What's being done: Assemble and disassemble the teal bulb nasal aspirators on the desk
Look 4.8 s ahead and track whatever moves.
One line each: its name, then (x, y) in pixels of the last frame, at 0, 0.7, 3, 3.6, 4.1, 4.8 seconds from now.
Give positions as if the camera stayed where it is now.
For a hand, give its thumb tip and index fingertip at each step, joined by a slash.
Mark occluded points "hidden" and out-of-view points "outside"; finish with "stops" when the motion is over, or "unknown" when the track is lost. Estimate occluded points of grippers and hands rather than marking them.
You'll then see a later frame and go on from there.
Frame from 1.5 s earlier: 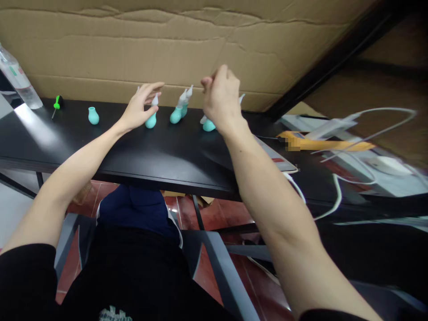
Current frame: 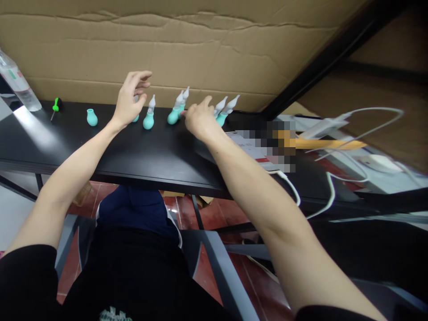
teal aspirator bulb: (92, 118) (92, 118) (92, 118) (92, 118) (93, 121) (142, 135)
left hand: (151, 92)/(152, 77) (150, 95)/(152, 78) (153, 108)/(157, 96) (141, 90)/(140, 77) (100, 124)/(95, 112) (145, 146)/(145, 139)
right hand: (184, 112)/(191, 115) (180, 114)/(184, 115) (191, 119)/(187, 121) (187, 123)/(179, 123) unknown

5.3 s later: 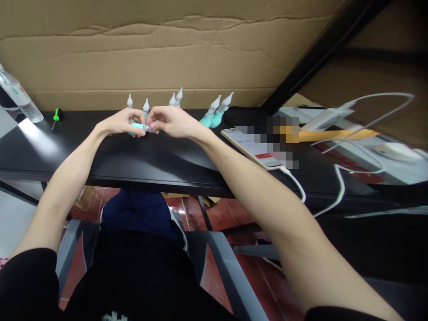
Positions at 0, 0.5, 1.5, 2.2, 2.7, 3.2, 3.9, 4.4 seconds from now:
teal aspirator bulb: (137, 128) (142, 123) (142, 116) (147, 118) hidden hidden hidden hidden
white aspirator nozzle tip: hidden hidden (166, 110) (164, 113) hidden hidden (147, 106) (144, 105)
clear aspirator connector tube: (148, 128) (151, 122) (154, 111) (158, 114) (162, 114) (162, 114) (140, 104) (136, 101)
left hand: (147, 136)/(142, 132) (149, 132)/(145, 127) (151, 119)/(150, 111) (156, 120)/(160, 111) (158, 121)/(165, 112) (158, 118)/(162, 112) (141, 109)/(143, 104) (134, 103)/(139, 99)

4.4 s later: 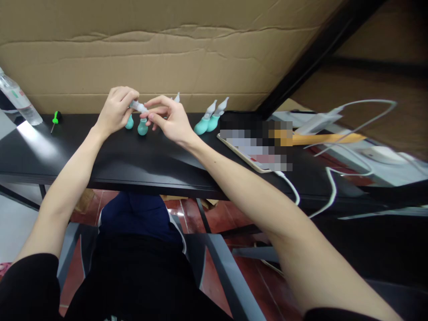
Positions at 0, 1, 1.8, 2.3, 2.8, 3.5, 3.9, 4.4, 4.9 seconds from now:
teal aspirator bulb: hidden hidden hidden hidden (120, 106) (113, 116) (118, 120) stops
white aspirator nozzle tip: (142, 109) (144, 106) (144, 106) (148, 113) (130, 91) (110, 98) (116, 103) stops
clear aspirator connector tube: (135, 105) (137, 105) (136, 104) (140, 109) (125, 98) (112, 106) (117, 111) stops
left hand: (133, 107)/(138, 104) (134, 108)/(133, 106) (133, 109)/(132, 104) (139, 115)/(139, 110) (134, 104)/(126, 98) (119, 105)/(112, 103) (116, 121)/(120, 106) (118, 124)/(118, 108) (121, 126)/(120, 113)
right hand: (137, 113)/(141, 109) (145, 110)/(147, 110) (145, 108)/(148, 110) (147, 115)/(152, 118) (150, 114)/(151, 116) (149, 114)/(148, 115) (151, 116)/(150, 116) (146, 131)/(145, 133) (144, 137)/(138, 136)

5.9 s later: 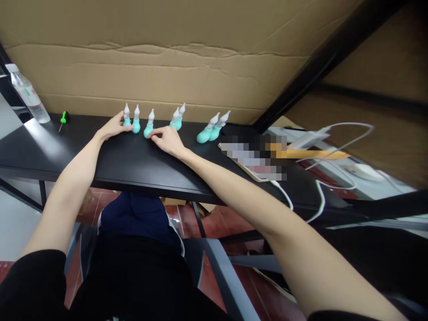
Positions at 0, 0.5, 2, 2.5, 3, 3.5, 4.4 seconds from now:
teal aspirator bulb: (148, 131) (151, 119) (157, 120) (156, 119) (154, 120) (155, 122) (151, 131)
white aspirator nozzle tip: (152, 114) (159, 100) (164, 101) (163, 97) (161, 100) (162, 103) (166, 117)
clear aspirator connector tube: (150, 121) (155, 109) (160, 110) (159, 107) (158, 110) (159, 112) (160, 122)
left hand: (134, 129)/(132, 117) (151, 115)/(148, 102) (160, 123)/(154, 122) (158, 124)/(154, 121) (157, 124)/(151, 122) (156, 127)/(149, 125) (148, 133)/(147, 131)
right hand: (154, 137)/(146, 140) (155, 128)/(147, 129) (144, 125)/(157, 126) (143, 126)/(153, 125) (144, 130)/(153, 125) (146, 130)/(154, 127) (155, 108)/(166, 118)

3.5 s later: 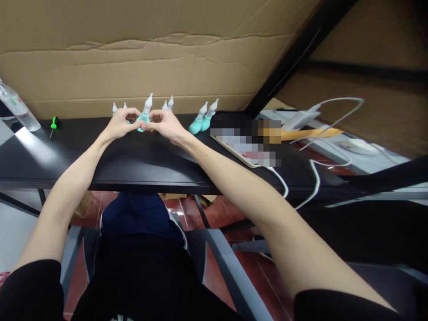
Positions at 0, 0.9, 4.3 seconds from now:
teal aspirator bulb: (144, 120) (142, 129) (141, 130)
white aspirator nozzle tip: (149, 101) (154, 113) (153, 136)
clear aspirator connector tube: (146, 110) (149, 120) (144, 117)
left hand: (146, 124)/(140, 123) (140, 132)/(138, 129) (145, 134)/(135, 129)
right hand: (137, 129)/(145, 125) (143, 106)/(155, 115) (139, 117)/(148, 113)

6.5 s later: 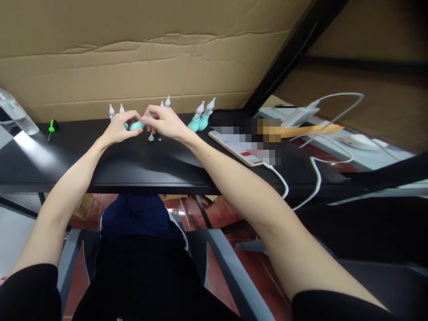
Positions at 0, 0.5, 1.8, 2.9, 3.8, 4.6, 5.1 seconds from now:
teal aspirator bulb: (112, 119) (112, 119) hidden (108, 113) (133, 125) stops
teal aspirator bulb: (136, 127) (142, 124) (141, 135) stops
white aspirator nozzle tip: (111, 109) (111, 109) hidden (115, 99) (149, 115) (170, 128) (167, 134)
clear aspirator connector tube: (112, 115) (112, 115) hidden (111, 105) (138, 117) (139, 119) (139, 122)
clear aspirator connector tube: (146, 121) (153, 121) (159, 134) stops
left hand: (141, 131)/(138, 126) (148, 130)/(140, 125) (134, 117)/(134, 114) (119, 112)/(114, 110) (146, 127)/(140, 122) (145, 127)/(139, 123) (144, 128)/(142, 119)
right hand: (133, 121)/(145, 123) (144, 117)/(153, 118) (154, 127)/(155, 127) (148, 102)/(147, 111) (146, 103)/(151, 121) (164, 127)/(171, 131) (166, 130)/(168, 128)

